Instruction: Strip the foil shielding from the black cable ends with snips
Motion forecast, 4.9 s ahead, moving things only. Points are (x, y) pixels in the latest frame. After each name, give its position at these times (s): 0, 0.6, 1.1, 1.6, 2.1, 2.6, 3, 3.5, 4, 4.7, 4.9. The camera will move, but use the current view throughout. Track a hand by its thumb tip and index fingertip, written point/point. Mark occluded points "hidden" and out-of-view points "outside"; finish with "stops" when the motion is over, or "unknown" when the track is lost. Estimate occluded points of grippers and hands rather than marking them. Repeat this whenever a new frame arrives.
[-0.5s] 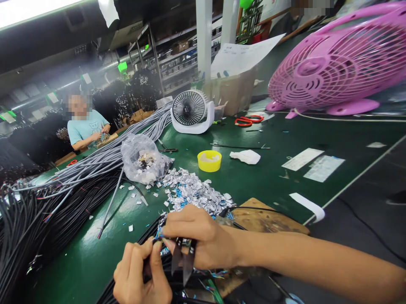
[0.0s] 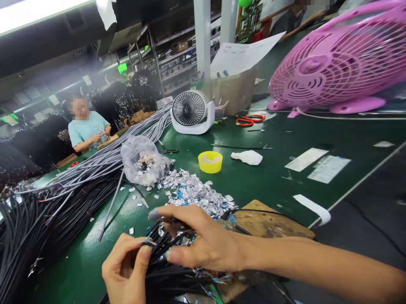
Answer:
small black snips: (180, 231) (179, 237) (178, 235) (179, 235) (180, 235) (181, 236) (182, 240) (182, 253) (168, 259) (169, 245) (171, 223)
black cable: (145, 248) (145, 249) (146, 249) (147, 248) (148, 248) (146, 246) (149, 255) (158, 255) (147, 248) (151, 251) (153, 248)
left hand: (148, 243)/(151, 246) (144, 247)/(150, 257) (144, 247)/(151, 254) (145, 246)/(151, 245) (146, 248)/(151, 245) (144, 248)/(153, 249) (144, 248)/(147, 283) (160, 254)/(165, 271) (150, 246)/(157, 260) (150, 250)/(154, 264) (153, 247)/(157, 265)
right hand: (164, 251)/(151, 226) (158, 241)/(164, 253) (158, 240)/(164, 253) (157, 239)/(159, 247) (157, 238)/(157, 245) (160, 235)/(159, 245) (162, 246)/(162, 252) (164, 254)/(174, 259) (151, 245)/(164, 247) (158, 240)/(164, 245) (151, 241)/(168, 249)

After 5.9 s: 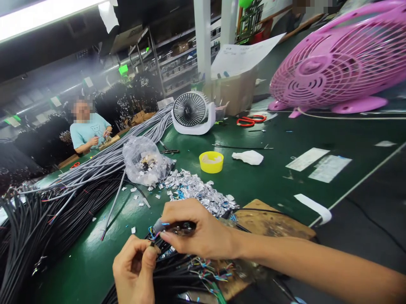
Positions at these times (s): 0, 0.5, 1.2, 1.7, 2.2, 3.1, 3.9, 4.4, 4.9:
small black snips: (181, 227) (176, 219) (187, 212) (187, 200) (175, 214) (180, 217) (180, 220) (183, 225) (182, 220)
left hand: (153, 242)/(158, 257) (152, 244)/(163, 265) (155, 239)/(163, 251) (165, 243)/(161, 243) (173, 236)/(169, 233) (159, 246)/(161, 239) (154, 238)/(170, 250) (164, 245)/(172, 249) (157, 240)/(165, 250)
right hand: (162, 235)/(163, 240) (161, 241)/(155, 236) (166, 219)/(159, 214) (165, 199)/(190, 212) (163, 218)/(180, 228) (157, 223)/(175, 233) (160, 226)/(181, 235) (166, 230)/(188, 237) (162, 225)/(167, 231)

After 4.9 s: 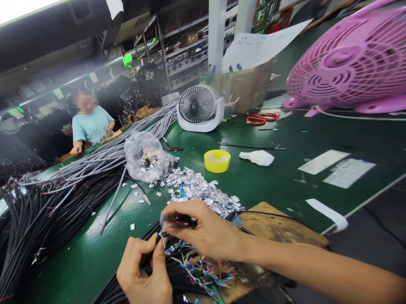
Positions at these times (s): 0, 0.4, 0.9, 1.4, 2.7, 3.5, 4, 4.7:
small black snips: (183, 220) (180, 229) (183, 229) (182, 227) (183, 228) (168, 221) (170, 213) (178, 200)
black cable: (158, 239) (151, 241) (152, 241) (154, 248) (162, 233) (141, 228) (156, 243) (154, 238)
left hand: (156, 239)/(164, 250) (151, 241)/(157, 250) (153, 243)/(157, 250) (151, 244)/(165, 270) (158, 233)/(167, 246) (143, 228)/(152, 234) (157, 237)/(155, 258) (154, 236)/(162, 239)
right hand: (163, 225)/(167, 231) (162, 234)/(160, 240) (161, 232)/(163, 241) (162, 239)/(161, 239) (175, 230)/(179, 237) (148, 228)/(151, 232) (156, 229)/(164, 234) (159, 209)/(176, 220)

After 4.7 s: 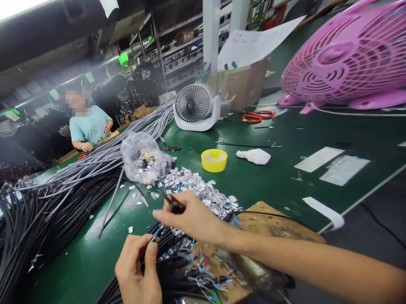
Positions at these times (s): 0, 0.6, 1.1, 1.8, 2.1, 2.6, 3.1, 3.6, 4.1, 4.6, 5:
small black snips: (174, 203) (175, 227) (171, 219) (169, 239) (168, 232) (172, 234) (173, 234) (175, 240) (177, 248) (177, 253) (180, 238)
black cable: (151, 242) (149, 240) (152, 255) (147, 248) (141, 248) (144, 248) (144, 248) (144, 253) (154, 253) (159, 250) (158, 257)
left hand: (151, 241)/(158, 243) (147, 241)/(161, 250) (156, 250)/(161, 255) (148, 247)/(153, 238) (144, 249)/(145, 241) (145, 250)/(148, 241) (145, 248)/(147, 252) (139, 246)/(149, 278) (154, 248)/(163, 265) (160, 253)/(161, 268) (156, 252)/(167, 266)
right hand: (155, 213)/(172, 223) (156, 231)/(156, 239) (157, 243)/(172, 242) (152, 266)/(161, 259) (154, 233)/(146, 238) (153, 238)/(157, 252) (152, 235)/(159, 250) (157, 239)/(161, 251) (163, 245)/(167, 252) (165, 234)/(170, 242) (160, 251)/(174, 259)

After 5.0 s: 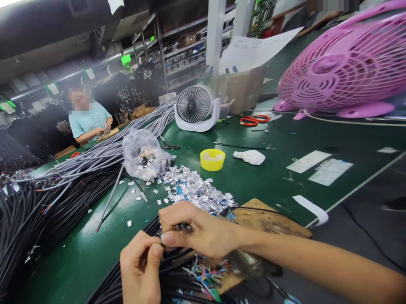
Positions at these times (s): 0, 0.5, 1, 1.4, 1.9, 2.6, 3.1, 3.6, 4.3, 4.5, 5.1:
small black snips: (183, 227) (194, 180) (183, 221) (183, 227) (184, 231) (185, 229) (185, 228) (182, 225) (185, 230) (184, 230) (188, 234)
black cable: (160, 245) (160, 244) (156, 237) (158, 237) (160, 240) (161, 241) (160, 242) (154, 239) (157, 240) (158, 238) (161, 241)
left hand: (158, 240)/(168, 255) (162, 242)/(161, 261) (157, 237)/(162, 243) (157, 235)/(164, 246) (159, 237)/(166, 248) (157, 240)/(165, 271) (159, 235)/(171, 252) (153, 246)/(161, 241) (154, 238)/(166, 249) (152, 236)/(165, 249) (157, 237)/(165, 243)
right hand: (163, 239)/(176, 247) (169, 196)/(187, 210) (164, 226)/(164, 233) (164, 227)/(165, 234) (170, 230)/(169, 236) (172, 235)/(174, 242) (168, 238)/(170, 242) (164, 227)/(164, 232) (167, 235)/(163, 231) (169, 225)/(166, 232) (169, 233)/(172, 240)

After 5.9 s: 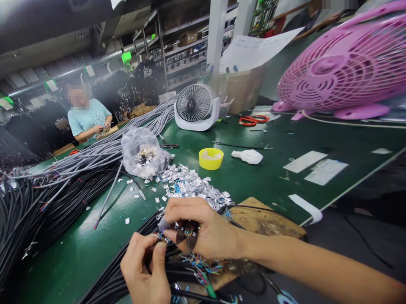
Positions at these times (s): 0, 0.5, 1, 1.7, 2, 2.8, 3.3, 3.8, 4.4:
small black snips: (186, 234) (190, 240) (189, 238) (185, 241) (183, 228) (177, 216) (180, 216) (184, 228) (184, 221)
left hand: (160, 236)/(167, 245) (154, 233)/(162, 242) (157, 239)/(162, 252) (159, 237)/(168, 243) (157, 242)/(170, 259) (162, 242)/(169, 248) (165, 241)/(174, 241) (168, 238)/(174, 238) (159, 239)/(164, 237)
right hand: (167, 229)/(170, 235) (168, 230)/(171, 237) (171, 229)/(170, 236) (171, 235)/(174, 244) (167, 233)/(156, 233) (167, 219)/(167, 225) (164, 227)/(164, 228) (170, 231)/(168, 233) (168, 224)/(176, 233)

